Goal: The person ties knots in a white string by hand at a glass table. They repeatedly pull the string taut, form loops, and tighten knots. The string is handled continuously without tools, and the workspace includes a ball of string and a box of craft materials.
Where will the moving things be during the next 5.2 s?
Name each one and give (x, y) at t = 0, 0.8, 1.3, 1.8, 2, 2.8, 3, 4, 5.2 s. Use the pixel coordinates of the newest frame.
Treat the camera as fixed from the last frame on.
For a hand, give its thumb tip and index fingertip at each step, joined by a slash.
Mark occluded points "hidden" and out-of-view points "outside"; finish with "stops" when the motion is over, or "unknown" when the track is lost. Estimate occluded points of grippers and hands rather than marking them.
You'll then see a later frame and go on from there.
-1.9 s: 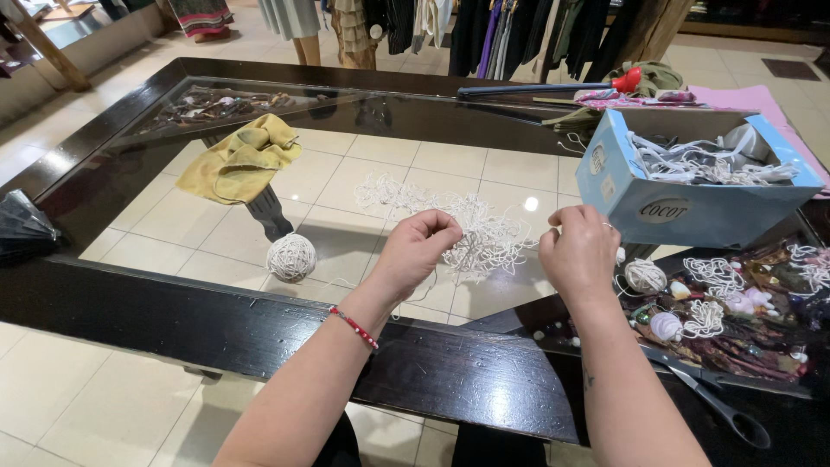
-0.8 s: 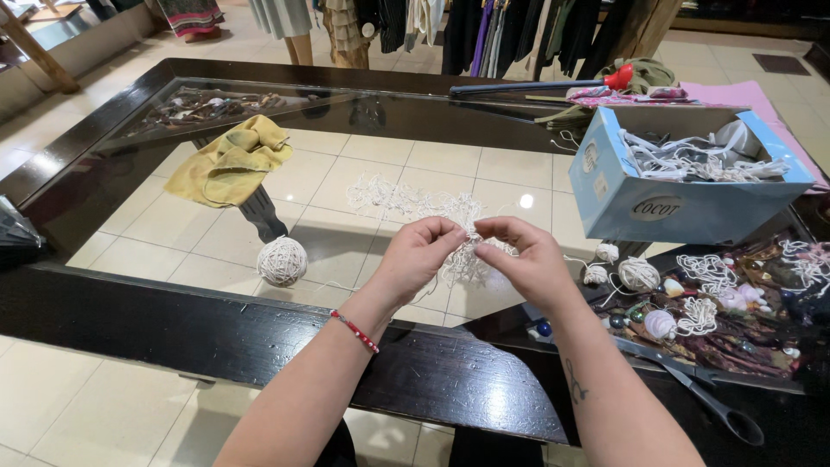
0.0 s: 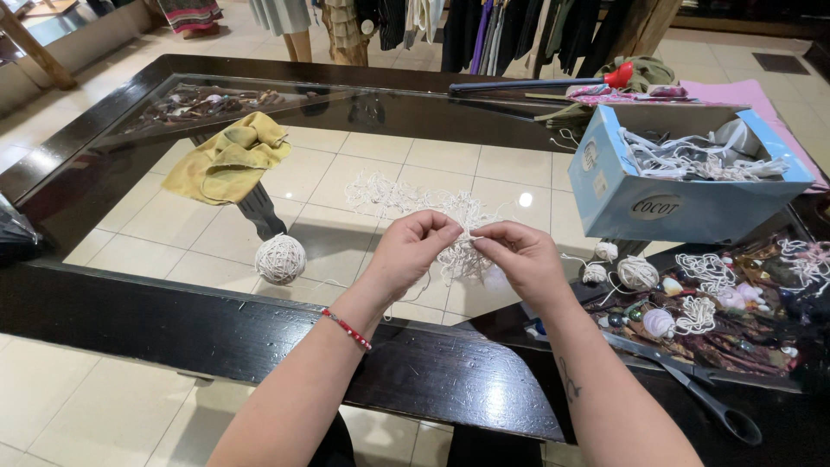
tangled white string: (464, 244) (471, 243) (470, 241) (469, 240) (467, 238) (468, 242) (471, 241) (485, 245) (470, 231)
left hand: (458, 224)/(459, 225) (466, 234)/(475, 233) (461, 241)/(467, 237) (454, 236)/(463, 234) (460, 237)/(469, 236) (461, 232)/(465, 234) (464, 227)/(466, 230) (474, 249)/(478, 239) (403, 193)/(404, 197)
right hand: (472, 244)/(470, 231) (486, 240)/(482, 225) (474, 240)/(476, 233) (485, 235)/(485, 223) (471, 241)/(469, 238) (477, 236)/(481, 214) (484, 232)/(478, 233) (509, 218)/(506, 211) (500, 208)/(499, 180)

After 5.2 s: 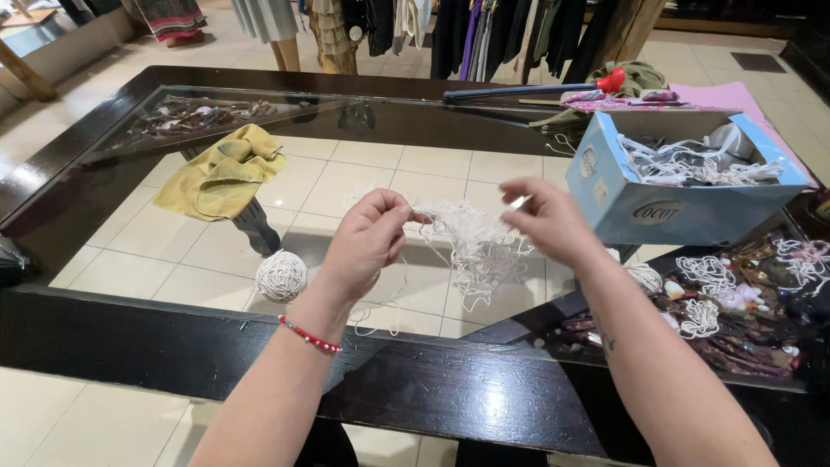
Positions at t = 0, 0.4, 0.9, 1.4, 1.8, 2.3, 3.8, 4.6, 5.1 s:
tangled white string: (477, 244) (467, 215) (488, 219) (489, 258) (493, 259) (492, 264) (489, 270) (485, 277) (483, 277)
left hand: (408, 208)/(409, 211) (433, 226)/(435, 229) (458, 231)/(461, 235) (482, 245)/(486, 250) (478, 247)/(485, 255) (482, 255)/(487, 258) (481, 260)/(485, 262) (477, 270)/(478, 273) (474, 270)/(475, 270)
right hand: (503, 217)/(501, 190) (521, 181)/(515, 172) (578, 141)/(573, 128) (492, 251)/(488, 252) (505, 249)/(503, 245) (505, 263)/(499, 266) (492, 265)/(493, 263) stops

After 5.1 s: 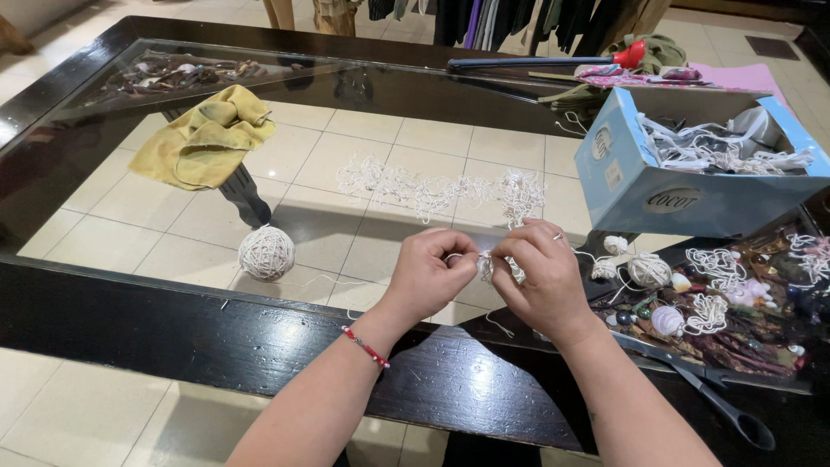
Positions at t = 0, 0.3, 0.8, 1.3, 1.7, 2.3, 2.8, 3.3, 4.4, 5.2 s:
left hand: (475, 255)/(476, 256) (473, 254)/(476, 254) (474, 255)/(476, 257) (476, 255)/(480, 253) (474, 255)/(477, 255) (474, 252)/(482, 250) (472, 244)/(475, 241) (473, 239)/(475, 237) (462, 232)/(466, 236) (461, 227)/(465, 230)
right hand: (496, 254)/(494, 253) (491, 255)/(493, 256) (491, 257)/(493, 259) (490, 254)/(493, 259) (501, 251)/(500, 257) (493, 251)/(493, 256) (493, 252)/(491, 254) (499, 244)/(494, 241) (520, 230)/(514, 234) (513, 210)/(507, 204)

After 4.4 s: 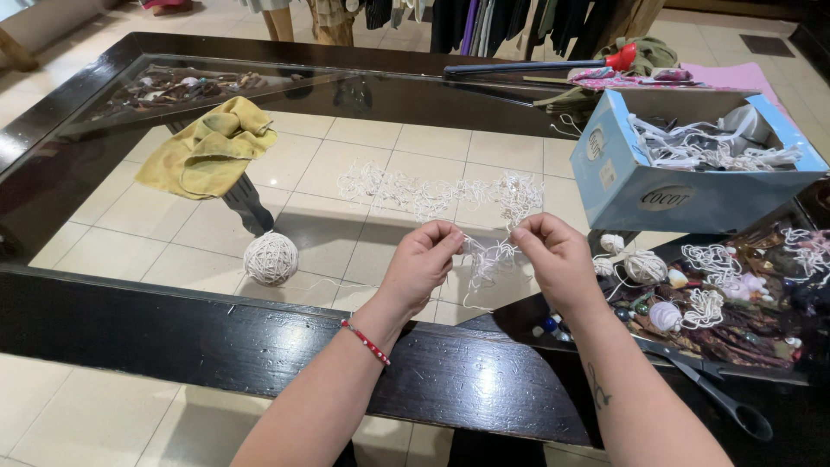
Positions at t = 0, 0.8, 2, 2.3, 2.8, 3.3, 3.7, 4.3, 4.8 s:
tangled white string: (489, 254) (485, 250) (482, 251) (477, 251) (491, 245) (506, 242) (504, 234) (490, 253) (483, 255)
left hand: (460, 234)/(464, 238) (459, 229)/(463, 232) (462, 230)/(467, 235) (460, 230)/(464, 236) (460, 232)/(462, 238) (454, 235)/(461, 243) (460, 239)/(465, 243) (472, 241)/(479, 245) (473, 241)/(481, 246)
right hand: (516, 230)/(511, 235) (509, 211)/(503, 206) (495, 238)/(490, 224) (473, 271)/(479, 230) (514, 232)/(515, 210) (536, 219)/(531, 218) (536, 234)/(529, 224) (500, 244)/(497, 238) (486, 250)/(486, 243)

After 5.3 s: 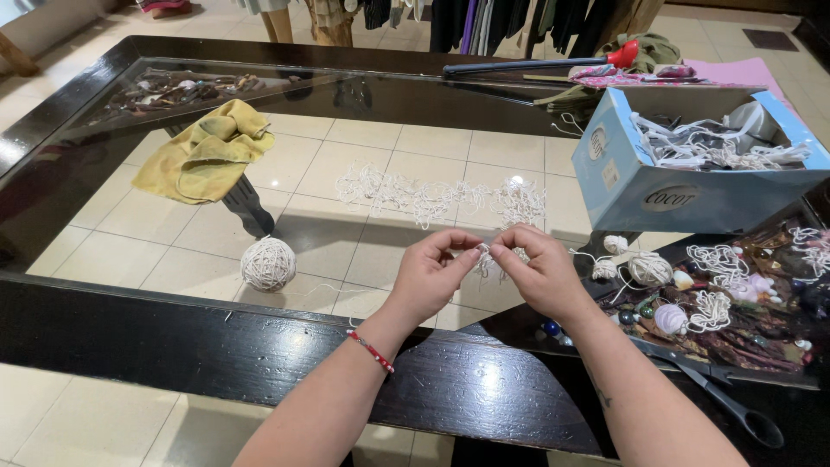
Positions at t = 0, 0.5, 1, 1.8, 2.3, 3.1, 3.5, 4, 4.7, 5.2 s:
tangled white string: (486, 257) (484, 258) (485, 258) (481, 263) (483, 257) (486, 248) (488, 236) (496, 241) (481, 247) (489, 248)
left hand: (475, 251)/(477, 239) (477, 251)/(482, 248) (474, 254)/(474, 250) (471, 256)/(474, 261) (463, 250)/(472, 250) (455, 242)/(456, 243) (455, 240)/(458, 242) (475, 252)/(472, 234) (470, 243)/(478, 246) (452, 234)/(459, 241)
right hand: (493, 246)/(492, 255) (490, 250)/(489, 257) (494, 249)/(494, 254) (484, 254)/(486, 262) (498, 240)/(495, 247) (508, 237)/(504, 234) (524, 220)/(519, 219) (528, 215)/(515, 217) (481, 252)/(479, 223) (515, 233)/(510, 234)

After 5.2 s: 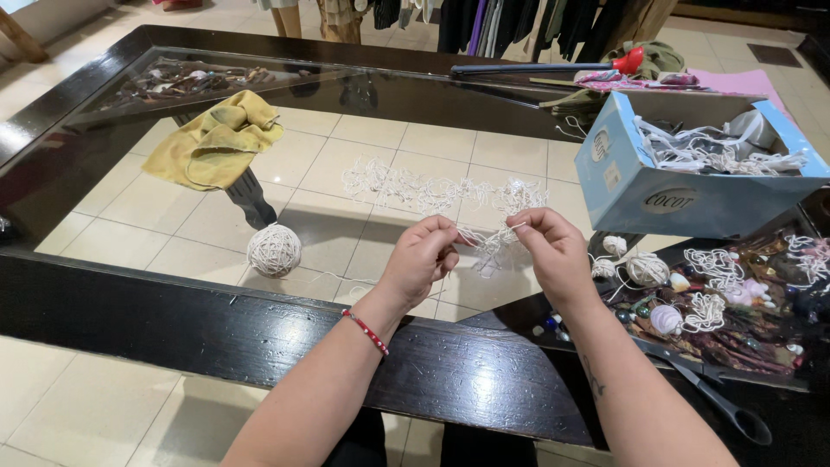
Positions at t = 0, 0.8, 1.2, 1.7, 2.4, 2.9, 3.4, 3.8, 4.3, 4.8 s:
tangled white string: (493, 243) (502, 227) (507, 230) (497, 234) (492, 243) (487, 242) (495, 239) (484, 239) (487, 241) (479, 244)
left hand: (457, 228)/(463, 235) (449, 230)/(449, 234) (452, 228)/(454, 235) (472, 234)/(476, 239) (481, 243)/(492, 241) (474, 241)/(481, 240) (472, 241)/(479, 241) (477, 241)/(483, 242) (475, 242)/(479, 238) (471, 244)/(474, 243)
right hand: (519, 229)/(514, 230) (579, 198)/(577, 196) (586, 193)/(582, 187) (518, 224)/(516, 202) (506, 235)/(489, 225) (499, 239)/(494, 237) (524, 228)/(516, 225) (489, 243)/(490, 239) (494, 243)/(492, 245) (479, 249)/(480, 241)

